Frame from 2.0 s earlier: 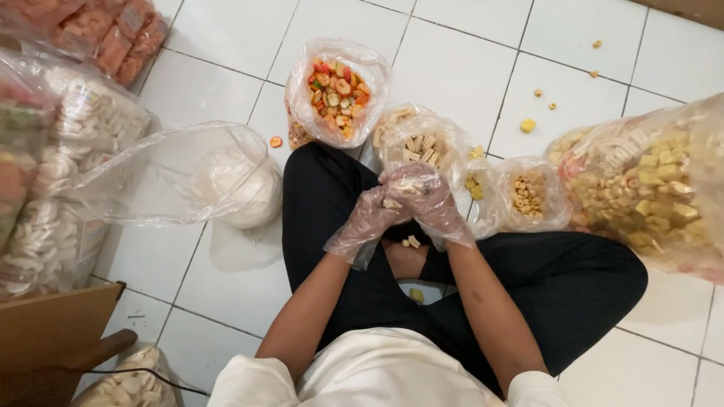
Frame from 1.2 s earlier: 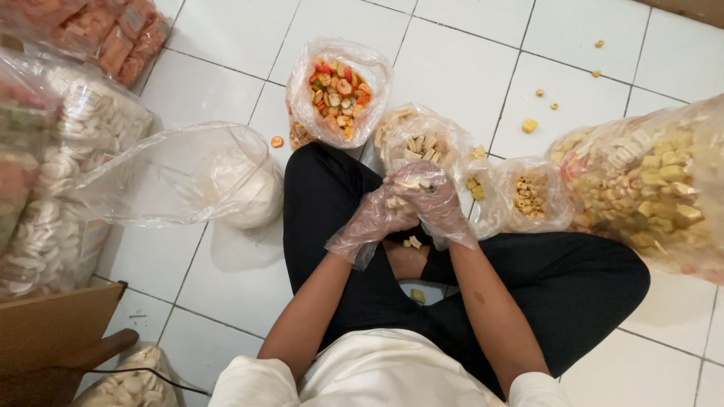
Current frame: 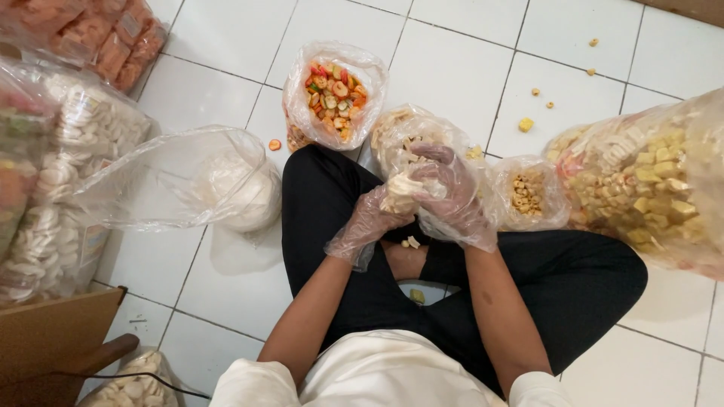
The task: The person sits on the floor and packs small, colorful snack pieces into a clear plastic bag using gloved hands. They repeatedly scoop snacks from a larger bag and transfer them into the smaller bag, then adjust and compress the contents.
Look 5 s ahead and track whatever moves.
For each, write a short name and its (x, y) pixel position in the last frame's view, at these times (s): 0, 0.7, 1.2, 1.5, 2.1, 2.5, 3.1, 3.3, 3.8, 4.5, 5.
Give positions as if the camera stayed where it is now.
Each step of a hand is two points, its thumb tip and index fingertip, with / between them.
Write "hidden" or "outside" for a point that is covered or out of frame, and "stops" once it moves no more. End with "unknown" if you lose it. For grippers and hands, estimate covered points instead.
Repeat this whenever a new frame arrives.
small clear bag of white snack sticks: (403, 194) (411, 188) (498, 196) (586, 232) outside outside outside outside outside hidden hidden
left hand: (418, 221)/(404, 192) (425, 228)/(407, 180) (479, 226)/(477, 177) (572, 258)/(582, 213) outside outside outside outside outside outside outside
right hand: (405, 194)/(416, 159) (388, 212)/(406, 173) (470, 210)/(506, 181) (548, 231)/(599, 219) outside outside outside outside outside outside outside

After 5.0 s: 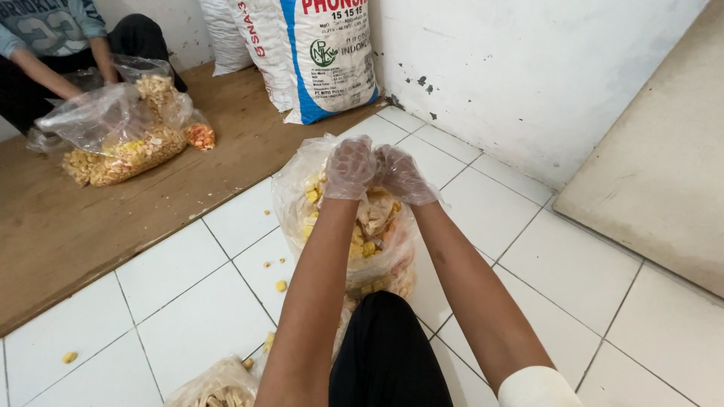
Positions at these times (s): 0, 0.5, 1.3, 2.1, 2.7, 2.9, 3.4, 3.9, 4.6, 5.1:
left hand: (366, 146)/(363, 151) (361, 156)/(360, 167) (359, 175)/(354, 179) (350, 164)/(355, 164) (367, 183)/(365, 191) (368, 178)/(368, 181) (373, 193)/(372, 184) (301, 245)/(308, 225) outside outside
right hand: (365, 182)/(369, 165) (366, 186)/(370, 172) (370, 188)/(373, 181) (368, 179)/(373, 176) (371, 178)/(376, 177) (372, 175)/(376, 178) (372, 175)/(382, 177) (298, 218)/(300, 205) outside outside

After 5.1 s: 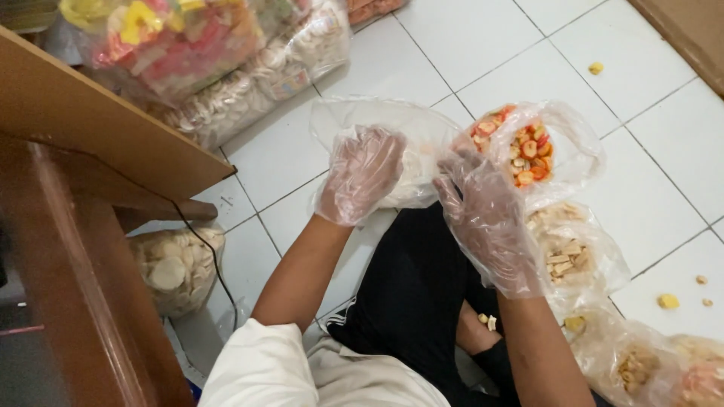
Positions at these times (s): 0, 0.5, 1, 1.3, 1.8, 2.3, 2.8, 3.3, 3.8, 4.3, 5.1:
small clear bag for colorful snacks: hidden hidden (451, 153) (525, 189) (587, 259) (543, 294) (547, 296) (586, 322) (625, 333) (605, 323) (566, 259)
left hand: (412, 165)/(399, 147) (402, 158)/(396, 158) (445, 151)/(429, 160) (520, 195)/(499, 176) (549, 250)/(567, 235) (514, 274)/(509, 260) (548, 304)/(537, 288) (580, 355)/(620, 287) (577, 325)/(642, 299) (566, 327)/(626, 310) (563, 269)/(578, 229)
right hand: (436, 178)/(444, 161) (428, 193)/(435, 185) (449, 164)/(489, 124) (540, 185)/(571, 178) (633, 260)/(655, 266) (589, 300)/(605, 311) (539, 295)/(556, 294) (591, 318)/(612, 328) (646, 358)/(692, 333) (597, 345)/(611, 344) (567, 277)/(610, 264)

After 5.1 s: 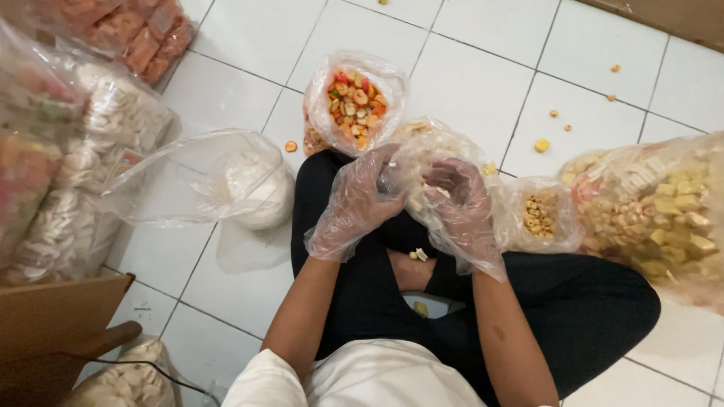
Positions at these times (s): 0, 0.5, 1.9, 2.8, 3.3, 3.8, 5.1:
small clear bag for colorful snacks: (409, 179) (334, 139) (322, 109) (327, 110) (329, 110) (320, 108) (329, 120)
handful of colorful snack pieces: hidden hidden hidden (363, 88) (329, 85) hidden hidden
left hand: (407, 190)/(395, 150) (345, 155)/(319, 119) (343, 119)/(323, 98) (341, 123)/(319, 97) (335, 131)/(320, 107) (338, 130)/(318, 103) (350, 133)/(328, 106)
right hand: (425, 191)/(448, 159) (349, 171)/(365, 138) (337, 109)/(341, 104) (358, 98)/(358, 89) (324, 96)/(323, 71) (331, 102)/(315, 63) (348, 114)/(350, 112)

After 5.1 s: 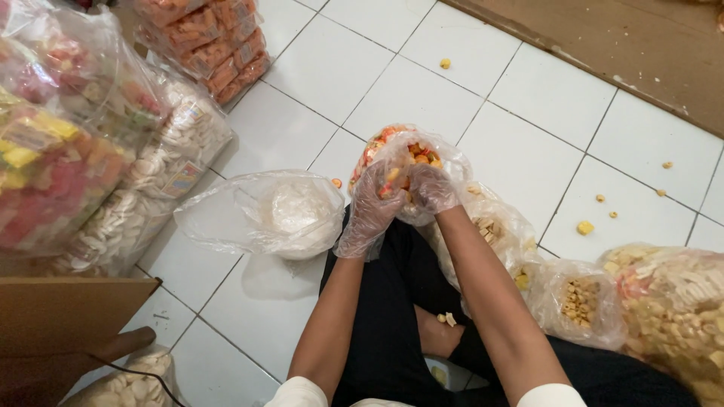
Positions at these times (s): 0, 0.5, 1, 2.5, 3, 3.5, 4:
right hand: (400, 166)/(401, 164) (418, 146)/(422, 142) (405, 137)/(399, 134) (384, 200)/(389, 176) (394, 183)/(402, 174) (425, 148)/(433, 141) (422, 133)/(420, 141)

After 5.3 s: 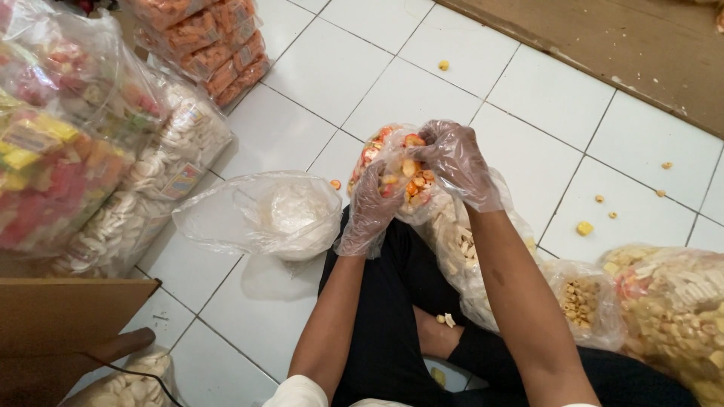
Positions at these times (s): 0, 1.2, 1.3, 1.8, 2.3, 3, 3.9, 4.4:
small clear bag for colorful snacks: (394, 172) (399, 173) (409, 177) (411, 176) (411, 175) (408, 166) (403, 166) (397, 168)
left hand: (409, 186)/(387, 157) (408, 191)/(400, 151) (407, 189)/(393, 148) (413, 179)/(400, 150) (417, 179)/(406, 149) (423, 201)/(415, 168) (418, 200)/(411, 176) (422, 200)/(411, 175)
right hand: (406, 153)/(413, 143) (396, 166)/(415, 161) (396, 162)/(414, 163) (391, 157)/(405, 159) (401, 161)/(417, 157) (405, 147)/(426, 145) (425, 125)/(415, 116) (409, 147)/(409, 151)

